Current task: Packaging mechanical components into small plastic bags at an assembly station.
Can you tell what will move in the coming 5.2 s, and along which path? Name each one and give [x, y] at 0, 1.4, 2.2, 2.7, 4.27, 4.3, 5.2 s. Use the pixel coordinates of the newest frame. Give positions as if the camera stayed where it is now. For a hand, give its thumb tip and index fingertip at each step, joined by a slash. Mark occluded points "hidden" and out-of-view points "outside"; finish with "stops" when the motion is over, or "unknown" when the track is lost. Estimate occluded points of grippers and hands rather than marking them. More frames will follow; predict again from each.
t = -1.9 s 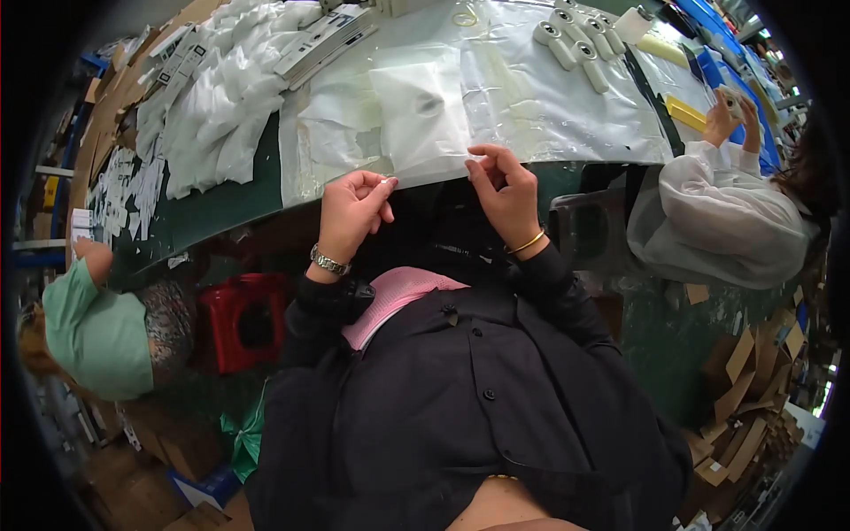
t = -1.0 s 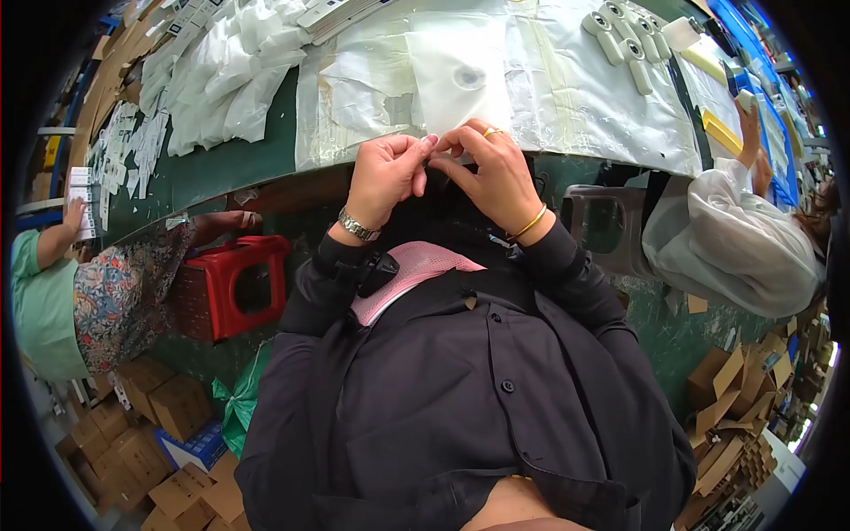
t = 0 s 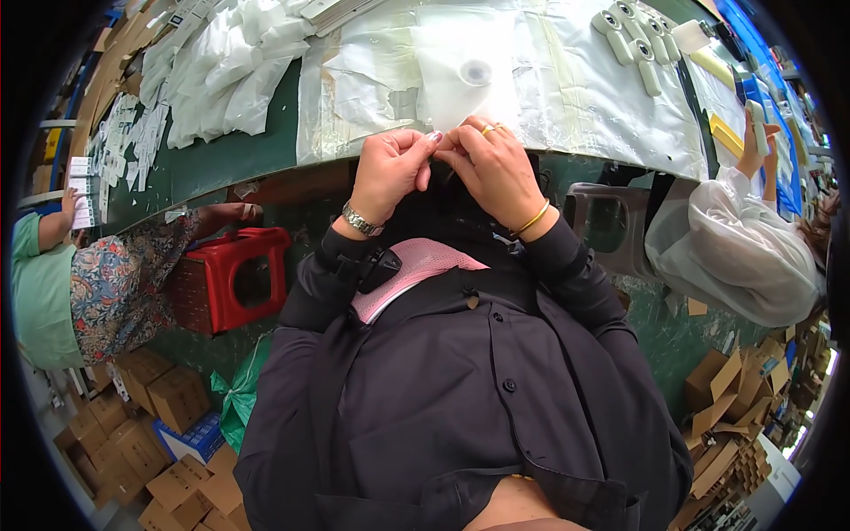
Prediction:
left hand: [436, 133]/[439, 154] [434, 138]/[433, 162] [427, 129]/[421, 157] [433, 132]/[429, 159] [434, 130]/[431, 157] [434, 130]/[431, 158] [425, 127]/[420, 157]

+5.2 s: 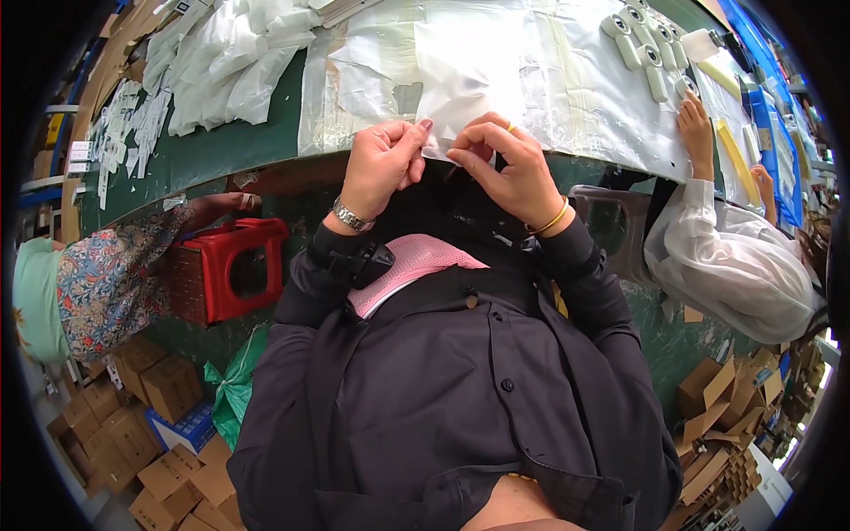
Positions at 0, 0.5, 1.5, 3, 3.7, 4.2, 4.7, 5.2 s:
white plastic bag containing a small fan: [464, 90] [463, 92] [462, 95] [463, 97] [438, 119] [445, 126] [451, 111] [443, 107]
left hand: [429, 122]/[423, 153] [433, 130]/[423, 157] [429, 122]/[421, 153] [423, 119]/[420, 146] [369, 174]/[369, 168] [410, 146]/[429, 128] [426, 101]/[415, 110] [420, 92]/[409, 88]
right hand: [453, 161]/[462, 148] [439, 162]/[447, 148] [441, 160]/[452, 147] [451, 174]/[460, 167] [504, 164]/[501, 137] [479, 152]/[465, 133] [478, 99]/[492, 120] [484, 93]/[496, 113]

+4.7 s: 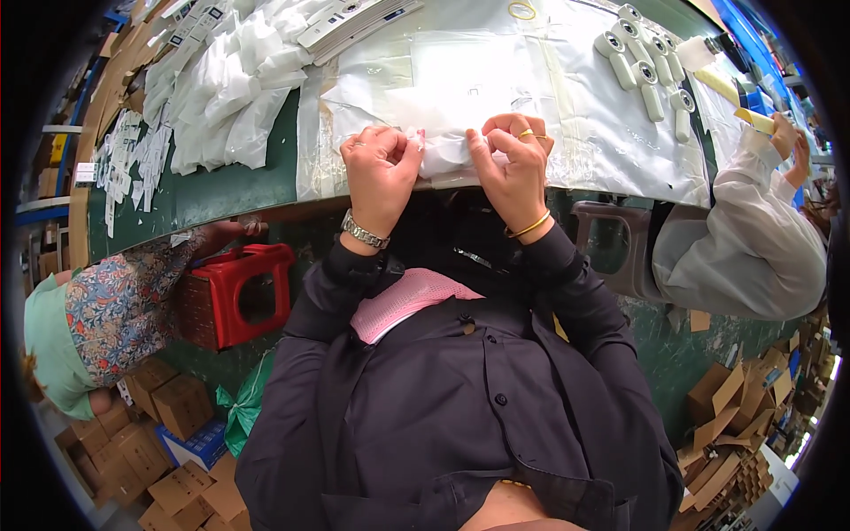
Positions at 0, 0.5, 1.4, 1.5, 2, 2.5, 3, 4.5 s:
white plastic bag containing a small fan: [445, 149] [436, 146] [361, 89] [300, 60] [237, 49] [237, 49] hidden hidden
left hand: [420, 139]/[409, 149] [413, 132]/[401, 128] [370, 108]/[354, 90] [320, 70]/[298, 58] [271, 95]/[260, 88] [322, 255]/[313, 228] [301, 277]/[298, 249] [451, 208]/[450, 201]
right hand: [471, 136]/[485, 156] [477, 129]/[489, 149] [494, 125]/[494, 157] [490, 129]/[495, 159] [480, 141]/[493, 162] [593, 254]/[605, 251] [575, 226]/[576, 236] [544, 215]/[516, 186]

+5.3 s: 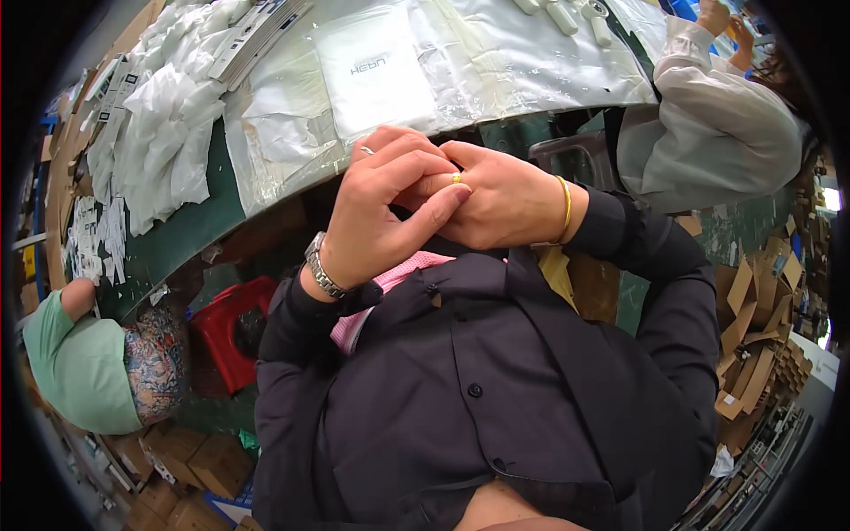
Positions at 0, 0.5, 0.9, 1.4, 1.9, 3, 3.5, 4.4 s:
small white handheld fan: outside outside outside outside outside [501, 47] [502, 44] [503, 65]
small white handheld fan: outside outside outside outside outside [525, 28] stops
small white handheld fan: [560, 15] [560, 15] [560, 15] outside outside [520, 2] stops
left hand: [452, 197]/[447, 171] [448, 219]/[440, 194] [412, 161]/[402, 150] [301, 135]/[303, 148] [310, 137]/[309, 148] [314, 133]/[311, 148] [326, 134]/[319, 138] [258, 138]/[260, 143]
right hand: [443, 217]/[429, 206] [437, 232]/[430, 228] [443, 181]/[429, 171] [521, 6]/[544, 11] [486, 7]/outside [525, 57]/[525, 43] [466, 58]/[495, 36] [476, 91]/[505, 54]

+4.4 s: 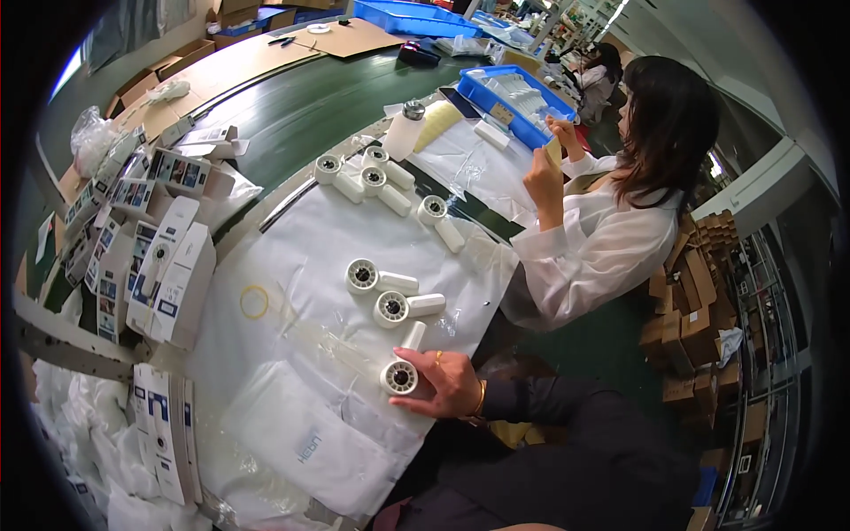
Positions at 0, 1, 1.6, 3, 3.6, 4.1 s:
small white handheld fan: [404, 366] [423, 395] [410, 525] [415, 511] [416, 522] [406, 509]
left hand: outside outside/[266, 530] [347, 483]/[337, 482] outside outside [353, 479]/[343, 476]
right hand: [395, 397]/[400, 356] [391, 391]/[392, 364] [389, 473]/[370, 450] [404, 472]/[391, 443] [406, 477]/[394, 451] [400, 470]/[385, 446]

